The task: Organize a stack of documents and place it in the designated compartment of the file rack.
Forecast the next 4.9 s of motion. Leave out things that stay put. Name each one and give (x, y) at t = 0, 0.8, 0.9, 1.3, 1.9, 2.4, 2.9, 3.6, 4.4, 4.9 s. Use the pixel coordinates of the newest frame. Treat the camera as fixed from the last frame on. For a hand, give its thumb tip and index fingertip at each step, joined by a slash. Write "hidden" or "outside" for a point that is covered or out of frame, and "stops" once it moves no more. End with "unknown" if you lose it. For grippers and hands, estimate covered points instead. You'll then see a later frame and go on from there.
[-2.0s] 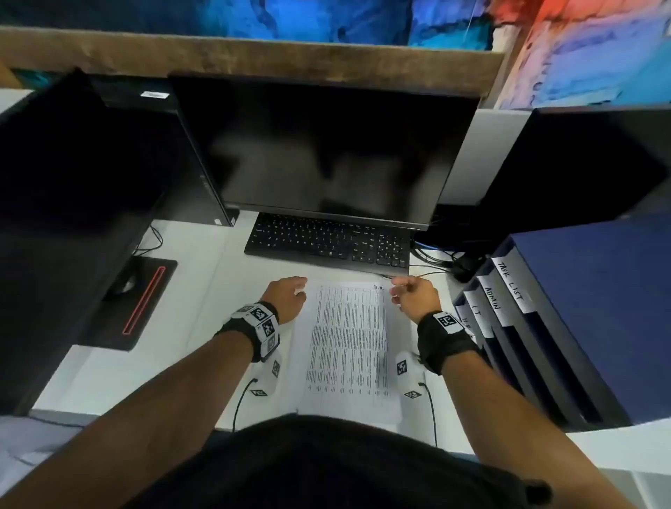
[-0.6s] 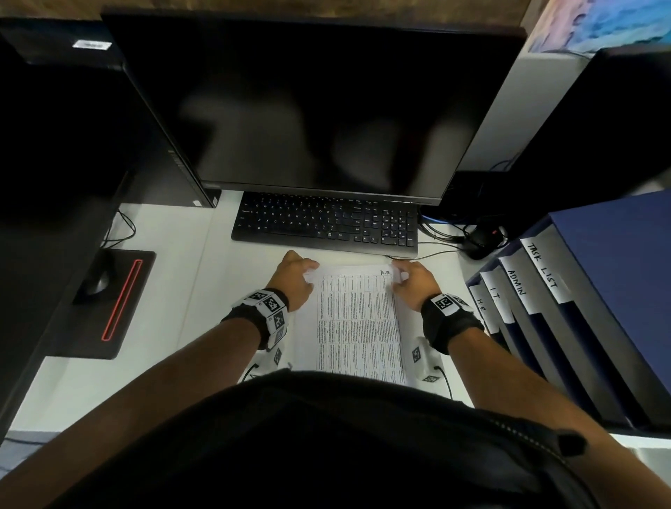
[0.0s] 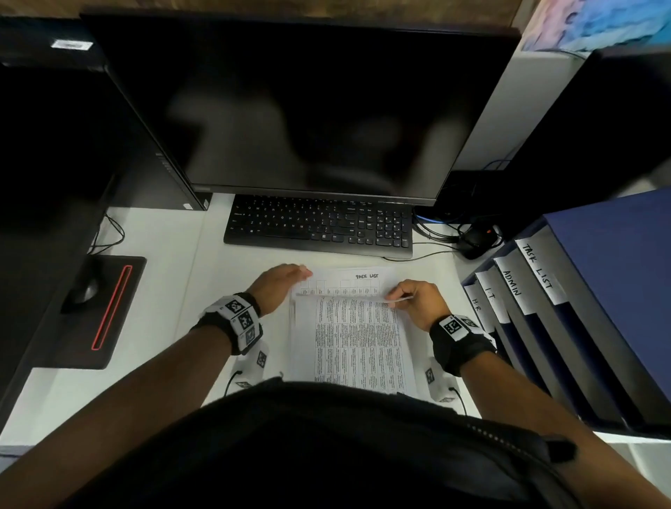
stack of printed documents: (352, 336) (350, 331) (348, 331) (346, 327) stops
left hand: (307, 272)/(313, 276) (312, 294)/(319, 291) (305, 302)/(318, 301) (301, 266)/(304, 263) (298, 276)/(303, 267) (302, 282)/(303, 279) (310, 287)/(313, 282) (326, 291)/(324, 284) (307, 283)/(318, 272) (323, 297)/(325, 300)
right hand: (390, 305)/(386, 303) (384, 293)/(378, 288) (382, 291)/(375, 284) (380, 289)/(373, 284) (389, 296)/(384, 296) (382, 288)/(374, 279) (383, 283)/(389, 284) (388, 285)/(385, 283) (391, 286)/(389, 285) (374, 289)/(372, 286)

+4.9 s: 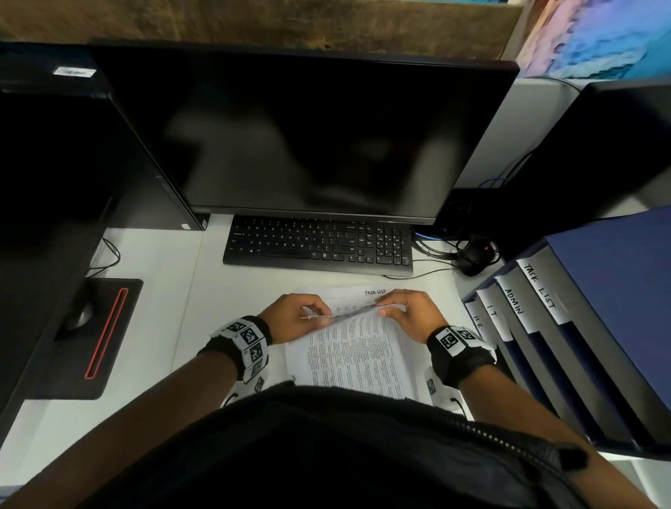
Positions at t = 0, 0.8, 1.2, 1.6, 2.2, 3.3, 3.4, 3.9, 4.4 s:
left hand: (327, 319)/(329, 322) (306, 298)/(308, 297) (321, 308)/(329, 313) (303, 300)/(304, 289) (304, 309)/(302, 279) (316, 316)/(328, 321) (320, 306)/(329, 313) (299, 299)/(304, 285) (302, 305)/(304, 282)

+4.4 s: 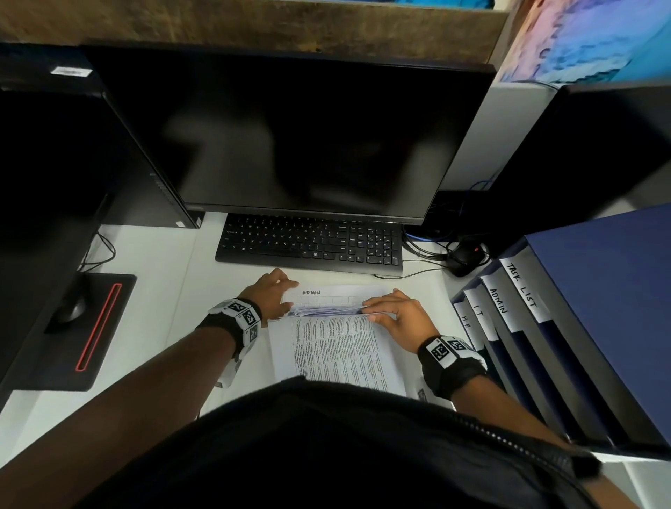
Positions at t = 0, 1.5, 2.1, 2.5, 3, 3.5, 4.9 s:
left hand: (290, 303)/(294, 280) (302, 305)/(312, 314) (288, 300)/(296, 283) (281, 297)/(301, 297) (287, 295)/(301, 294) (290, 310)/(307, 306) (291, 315)/(320, 304)

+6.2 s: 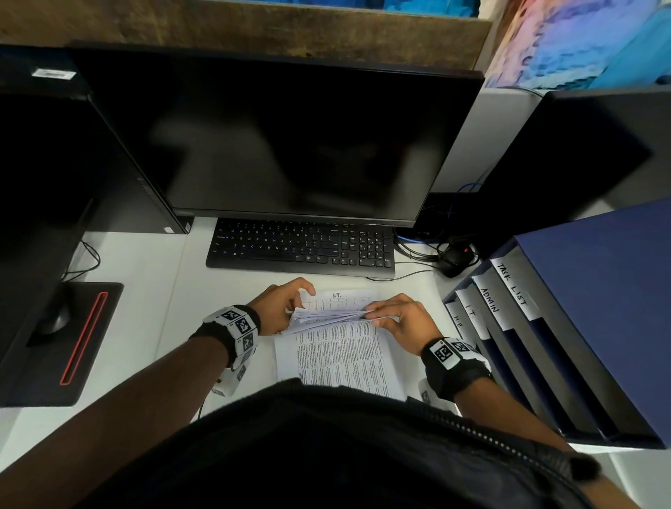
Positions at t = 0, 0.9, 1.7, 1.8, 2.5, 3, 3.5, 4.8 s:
stack of printed documents: (338, 347) (337, 347) (386, 352) (396, 358) (349, 344) (340, 342) stops
printed sheet marked H.R.: hidden (320, 283) (293, 313) (317, 328) (349, 344) (340, 342) hidden hidden
left hand: (288, 321)/(315, 298) (278, 267)/(284, 267) (239, 235)/(250, 232) (273, 260)/(284, 263) (303, 293)/(312, 285) (293, 302)/(296, 274) (262, 295)/(282, 287) (281, 293)/(285, 291)
right hand: (373, 322)/(364, 315) (375, 314)/(368, 307) (363, 295)/(376, 301) (369, 291)/(382, 303) (365, 279)/(388, 294) (361, 296)/(361, 297) (351, 315)/(347, 309) (360, 313)/(354, 311)

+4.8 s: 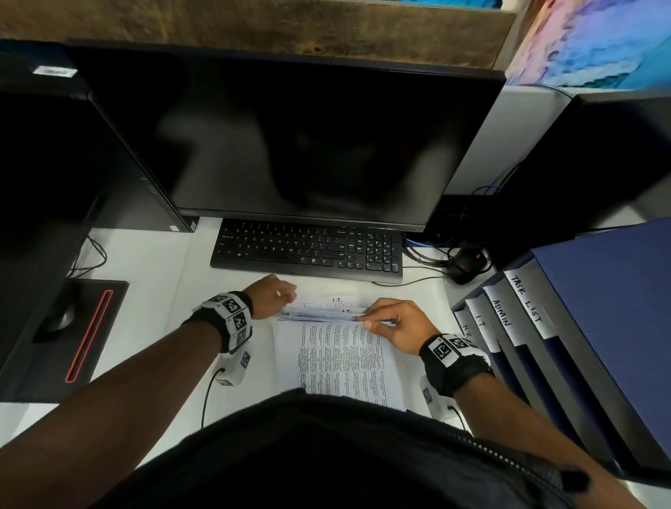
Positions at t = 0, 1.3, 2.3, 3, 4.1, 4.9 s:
left hand: (285, 297)/(289, 295) (298, 317)/(310, 320) (295, 302)/(294, 289) (305, 320)/(300, 300) (274, 305)/(290, 296) (307, 317)/(312, 324)

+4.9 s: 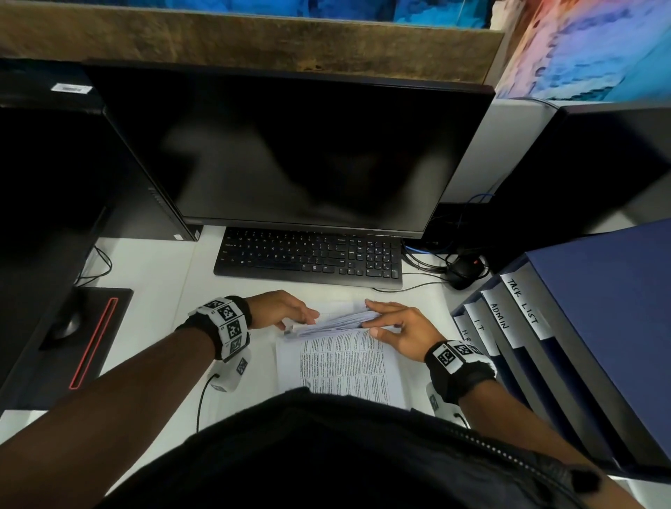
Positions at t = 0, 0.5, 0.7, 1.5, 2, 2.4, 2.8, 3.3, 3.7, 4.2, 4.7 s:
left hand: (309, 321)/(314, 328) (309, 309)/(314, 307) (296, 313)/(292, 301) (286, 330)/(303, 334) (280, 324)/(302, 325) (280, 323)/(299, 325) (288, 322)/(295, 324) (285, 316)/(296, 318) (295, 320)/(295, 313) (298, 327)/(300, 327) (308, 336)/(316, 337)
right hand: (370, 332)/(362, 323) (372, 337)/(364, 329) (366, 334)/(360, 329) (367, 336)/(359, 329) (367, 338)/(358, 329) (367, 339)/(358, 330) (368, 340)/(359, 329) (366, 338)/(358, 329) (366, 338)/(358, 329) (370, 339)/(363, 331) (376, 348)/(368, 339)

